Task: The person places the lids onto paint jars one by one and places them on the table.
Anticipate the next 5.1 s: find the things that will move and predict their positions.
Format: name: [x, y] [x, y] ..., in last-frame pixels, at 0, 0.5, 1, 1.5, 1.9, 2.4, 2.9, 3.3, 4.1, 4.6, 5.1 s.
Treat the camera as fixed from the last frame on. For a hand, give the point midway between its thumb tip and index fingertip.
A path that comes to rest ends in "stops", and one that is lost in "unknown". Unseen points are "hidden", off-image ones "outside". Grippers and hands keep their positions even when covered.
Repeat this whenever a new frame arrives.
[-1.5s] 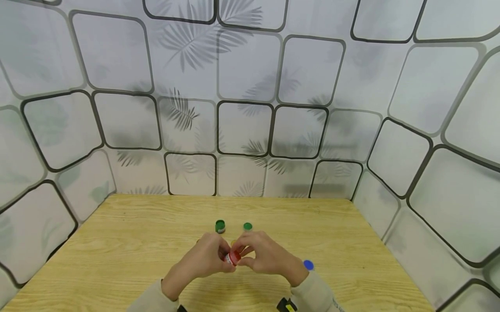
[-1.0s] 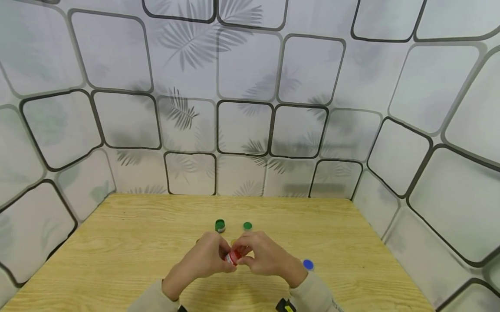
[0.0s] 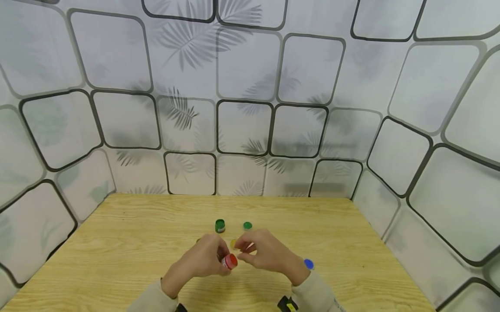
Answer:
red paint jar: [227, 263] [224, 271] [223, 272] [223, 274] stops
red jar lid: [231, 260] [227, 268] [224, 268] stops
left hand: [230, 268] [225, 275] [222, 276] [221, 275] [221, 275] [221, 275] [206, 248] [199, 246] [203, 246] [201, 249] [207, 254]
right hand: [236, 254] [241, 251] [244, 254] [244, 255] [244, 255] [244, 255] [244, 254] [246, 253] [245, 253] [241, 249] [234, 245]

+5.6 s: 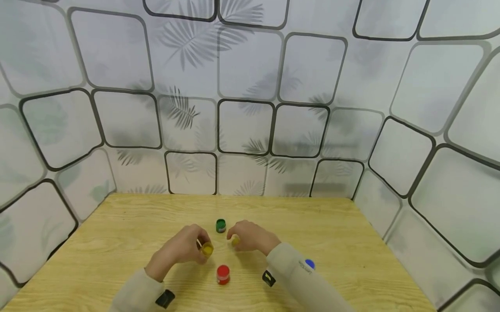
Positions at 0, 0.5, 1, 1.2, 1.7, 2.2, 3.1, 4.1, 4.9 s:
yellow paint jar: [207, 249] [209, 249] [209, 248] [209, 248] [211, 247] [218, 250] [223, 259] stops
yellow jar lid: [235, 240] [234, 241] [235, 242] [235, 243] [235, 241] [237, 238] [228, 253] [228, 257] [230, 258]
left hand: [209, 255] [210, 254] [211, 253] [211, 253] [213, 252] [220, 256] [227, 264] stops
right hand: [231, 245] [232, 246] [234, 246] [234, 246] [232, 245] [232, 244] [228, 256] [227, 257] [230, 262]

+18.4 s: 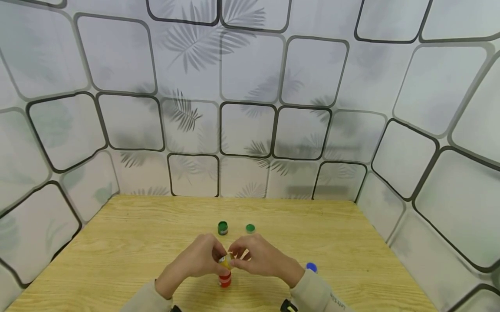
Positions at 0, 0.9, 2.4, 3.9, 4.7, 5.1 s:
yellow paint jar: [224, 262] [224, 260] [223, 258] [203, 248] [200, 247] [198, 247]
yellow jar lid: [229, 260] [230, 259] [229, 258] [205, 246] [200, 244] [198, 244]
left hand: [230, 267] [230, 266] [230, 264] [203, 249] [203, 242] [214, 230]
right hand: [228, 258] [228, 261] [228, 259] [237, 249] stops

